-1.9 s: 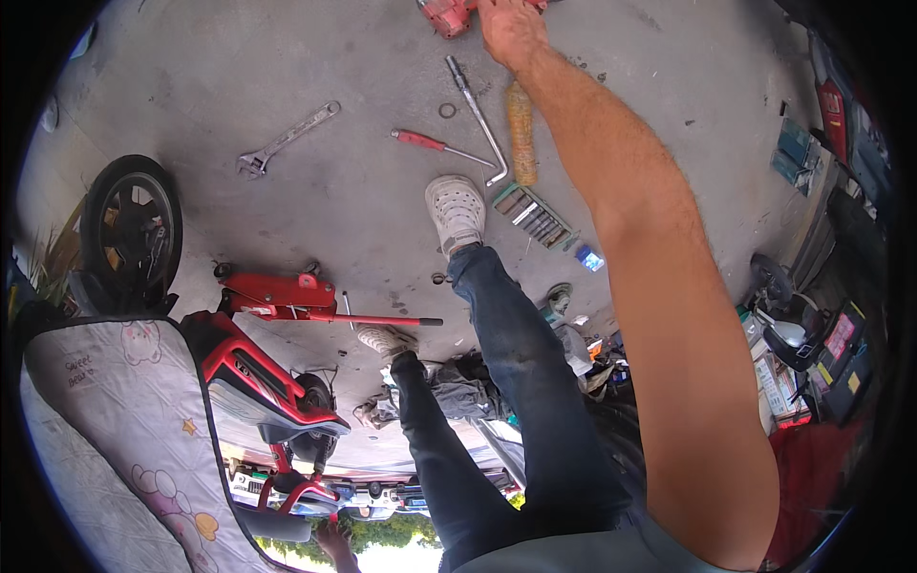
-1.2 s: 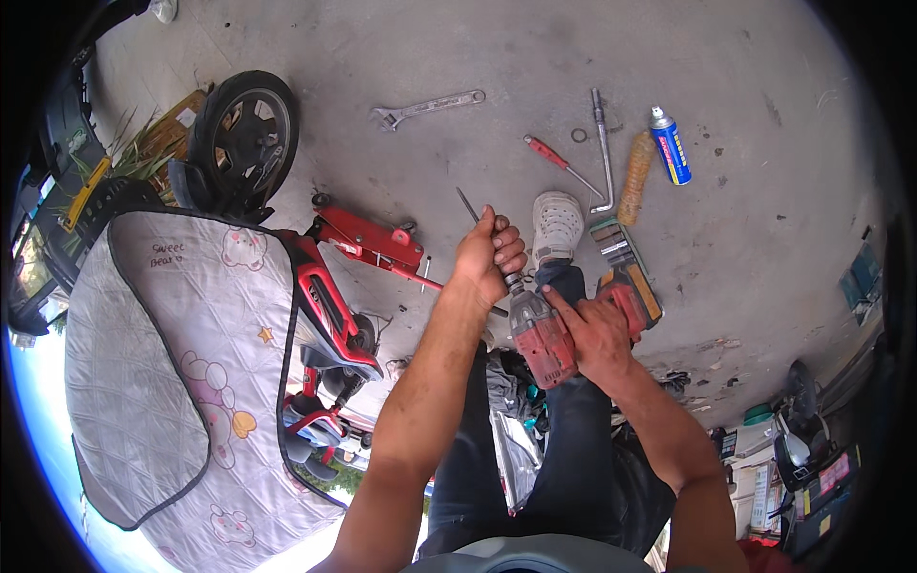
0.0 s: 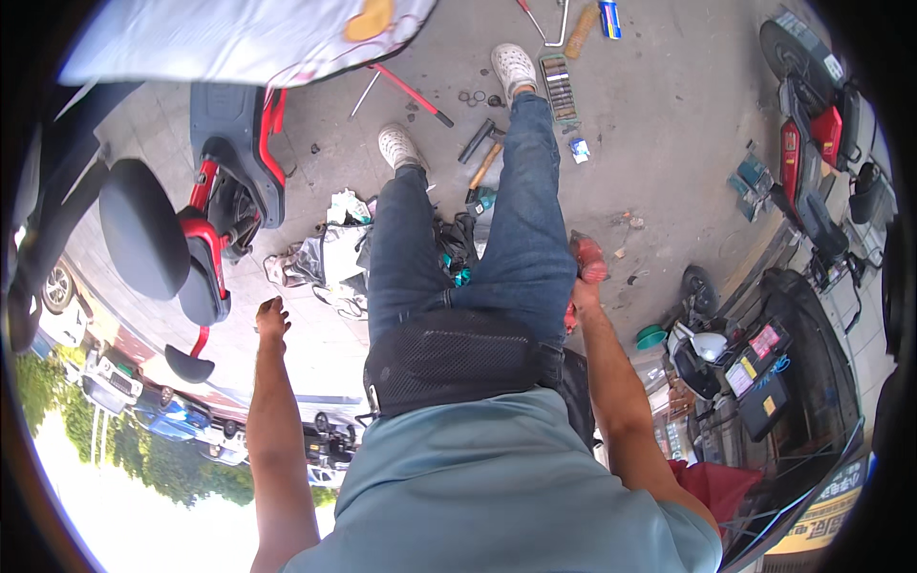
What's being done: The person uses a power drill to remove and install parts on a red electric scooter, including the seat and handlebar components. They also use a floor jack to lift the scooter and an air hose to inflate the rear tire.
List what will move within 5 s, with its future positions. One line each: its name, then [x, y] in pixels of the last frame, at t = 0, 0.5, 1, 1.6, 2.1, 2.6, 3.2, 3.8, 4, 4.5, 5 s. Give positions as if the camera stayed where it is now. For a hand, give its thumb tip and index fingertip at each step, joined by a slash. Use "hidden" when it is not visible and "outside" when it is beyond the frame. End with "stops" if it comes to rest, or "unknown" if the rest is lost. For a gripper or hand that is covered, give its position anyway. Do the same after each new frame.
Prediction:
red cordless impact wrench: [586, 261] [702, 146] [653, 122] [640, 203] [623, 66] [534, 262] [434, 331] [427, 327] [417, 313] [421, 318] [386, 332]
left hand: [283, 290]/[283, 292] [457, 354]/[458, 354] [385, 329]/[390, 326] [244, 272]/[247, 259] [106, 207]/[123, 177] [125, 156]/[158, 130] [208, 171]/[237, 157] [322, 256]/[327, 217] [329, 265]/[332, 225] [286, 249]/[300, 216] [248, 170]/[267, 155]
right hand: [563, 271]/[568, 264] [683, 184]/[682, 162] [625, 164]/[628, 147] [608, 232]/[617, 229] [584, 129]/[593, 113] [489, 290]/[503, 268] [406, 339]/[412, 338] [405, 329]/[408, 327] [395, 320]/[400, 319] [397, 325]/[408, 321] [361, 341]/[370, 335]

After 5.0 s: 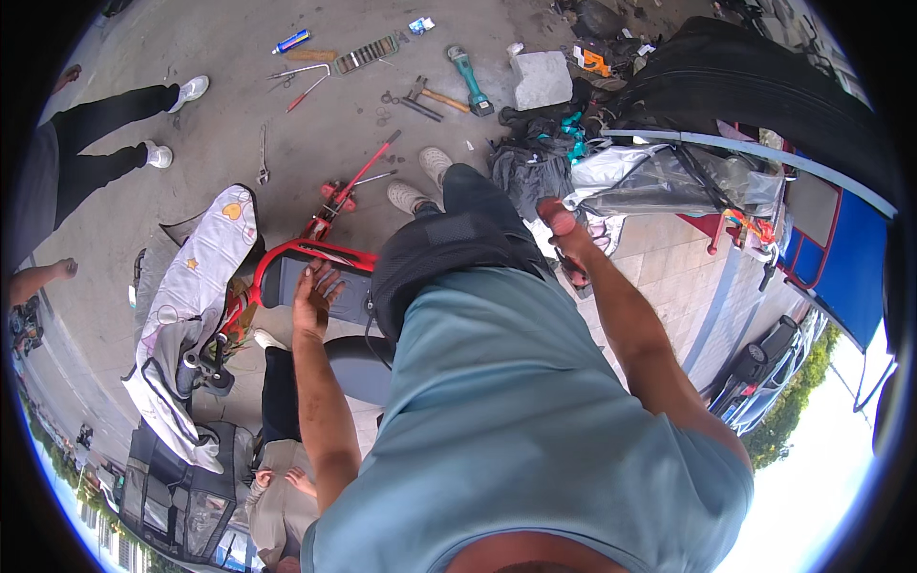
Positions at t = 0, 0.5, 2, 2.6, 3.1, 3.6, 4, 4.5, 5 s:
red cordless impact wrench: [556, 216] [552, 232] [565, 110] [523, 76] [491, 16] [443, 146] [367, 322] [274, 377] [208, 389]
short chrome socket bit: hidden hidden [424, 28] [428, 27] [376, 72] [352, 269] [301, 365] [256, 392] hidden
left hand: [309, 269]/[321, 260] [302, 240]/[314, 236] [421, 37]/[411, 28] [425, 36]/[424, 38] [378, 95]/[376, 91] [316, 290]/[318, 274] [273, 379]/[287, 370] [240, 402]/[245, 389] [263, 390]/[253, 377]
right hand: [551, 243]/[559, 233] [548, 258]/[555, 248] [549, 102]/[558, 98] [520, 78]/[526, 68] [495, 63]/[477, 44] [482, 191]/[440, 179] [378, 331]/[328, 336] [294, 383]/[275, 382] [237, 395]/[238, 390]

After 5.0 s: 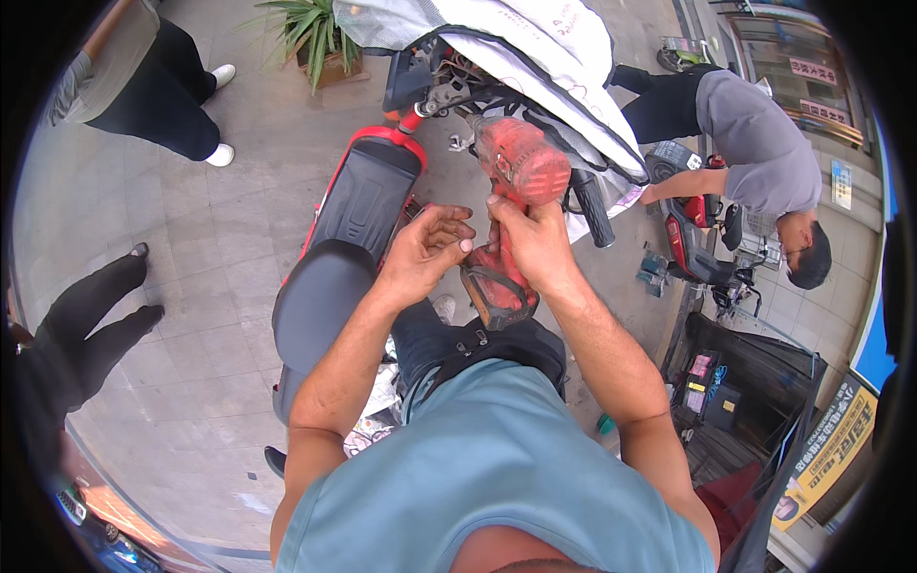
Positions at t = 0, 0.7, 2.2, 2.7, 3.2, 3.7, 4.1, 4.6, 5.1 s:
red cordless impact wrench: [521, 160] [486, 117] [459, 92] [447, 100] [401, 102] [403, 106] [411, 105] [404, 106] [378, 94]
scooter handlebar with quilted cartoon cover: [552, 79] [552, 79] [552, 79] [552, 79] [543, 93] [513, 69] [531, 86] stops
left hand: [465, 238]/[463, 210] [444, 130]/[431, 98] [493, 193]/[512, 187] [479, 144]/[467, 136] [448, 138]/[433, 132] [437, 152]/[422, 144] [443, 138]/[423, 144] [432, 133]/[391, 149] [411, 122]/[383, 132]
right hand: [491, 204]/[491, 205] [472, 160]/[484, 172] [459, 142]/[477, 136] [572, 194]/[563, 185] [550, 201]/[582, 178] [582, 133]/[596, 131] [589, 140]/[598, 140] [589, 141]/[596, 138] [579, 145]/[588, 140]

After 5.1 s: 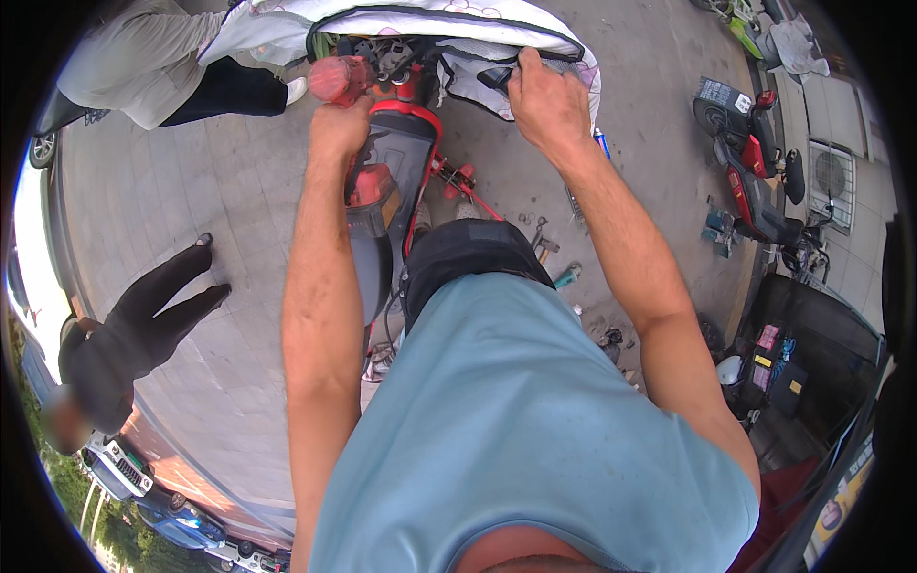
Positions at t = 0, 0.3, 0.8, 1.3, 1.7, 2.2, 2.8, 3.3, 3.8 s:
red cordless impact wrench: [340, 80] [340, 79] [341, 78] [337, 80] [337, 81] [335, 79] [363, 91] [528, 197] [553, 203]
short chrome socket bit: hidden hidden hidden hidden hidden hidden hidden [478, 136] [551, 180]
scooter handlebar with quilted cartoon cover: [458, 32] [461, 32] [463, 31] [464, 31] [465, 32] [463, 29] [464, 34] [494, 29] [494, 29]
left hand: [369, 96]/[358, 108] [365, 99]/[355, 111] [368, 98]/[354, 109] [369, 98]/[360, 110] [369, 96]/[360, 110] [368, 97]/[358, 113] [405, 109]/[395, 120] [465, 213]/[481, 175] [545, 221]/[537, 206]
right hand: [517, 75]/[529, 68] [518, 76]/[527, 68] [518, 77]/[528, 70] [519, 75]/[528, 70] [520, 76]/[529, 70] [518, 74]/[527, 68] [516, 71]/[523, 61] [505, 261]/[507, 189] [549, 222]/[557, 204]

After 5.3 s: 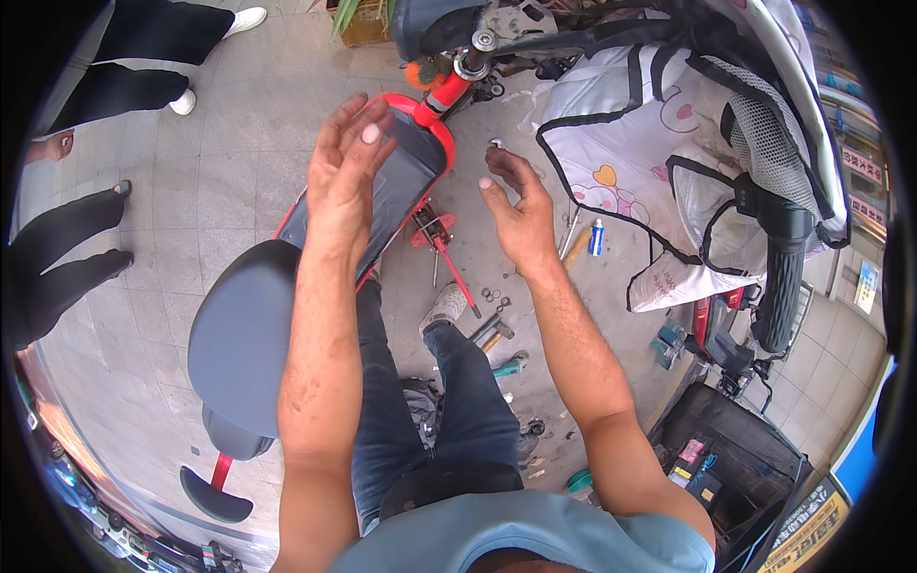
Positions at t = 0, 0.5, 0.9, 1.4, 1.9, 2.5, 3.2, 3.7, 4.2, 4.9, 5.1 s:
black scooter display unit: [434, 24] outside outside outside outside outside outside outside outside outside [437, 1]
keys with orange knitted charm: [427, 70] [433, 47] outside outside [428, 24] [407, 70] [475, 69] [452, 78] [435, 76] [410, 85] [405, 98]
left hand: [371, 125]/[372, 106] [412, 3]/outside outside [545, 27]/outside [426, 14]/outside outside [491, 21]/outside [463, 7]/outside [469, 15]/outside [405, 1]/outside [411, 11]/outside
right hand: [482, 185]/[496, 154] [484, 99]/[515, 55] [515, 49]/outside [526, 98]/[574, 18] outside [520, 90]/[545, 52] [518, 54]/[546, 22] [494, 32]/[517, 6] [490, 33]/[512, 8] [476, 10]/outside [482, 22]/[505, 2]

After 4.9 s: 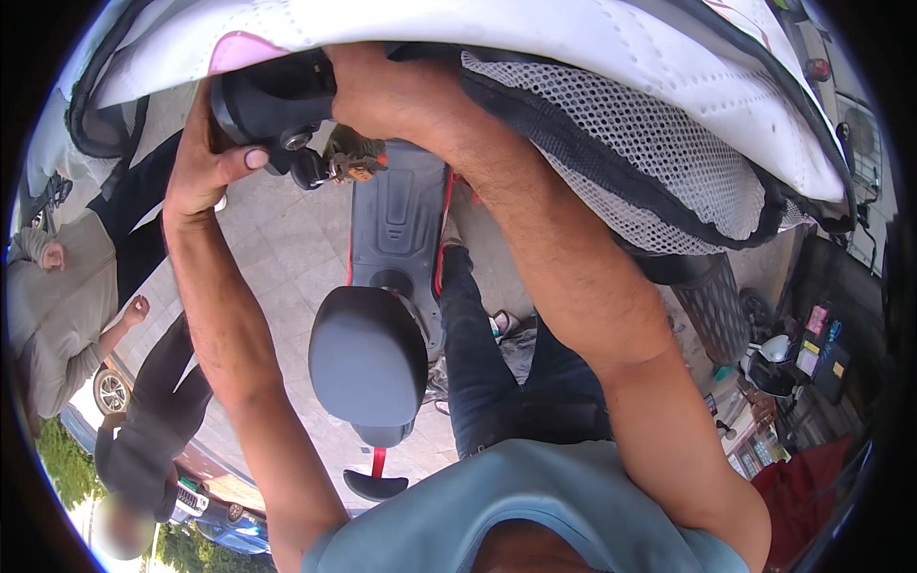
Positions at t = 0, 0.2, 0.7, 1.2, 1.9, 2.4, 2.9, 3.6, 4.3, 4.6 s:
black scooter display unit: [272, 100] [293, 100] [301, 100] [299, 66] hidden hidden hidden hidden hidden hidden
keys with orange knitted charm: [341, 158] [345, 171] [361, 144] [397, 124] [420, 99] [420, 99] [420, 99] [420, 99] hidden hidden
left hand: [261, 157]/[242, 61] [270, 165]/[260, 55] [306, 131]/[254, 59] [330, 78]/[272, 38] [376, 63]/[307, 19] [343, 7]/[231, 11] [328, 75]/[271, 26] [369, 72]/outside [512, 260]/[494, 229] [540, 228]/[541, 202]
right hand: [339, 56]/[339, 24] [352, 62]/[352, 30] [383, 109]/[379, 67] [411, 120]/[430, 47] [392, 73]/outside [401, 58]/outside [403, 50]/[345, 19] [477, 119]/[482, 85] [610, 213]/[615, 206] [582, 166]/[596, 155]

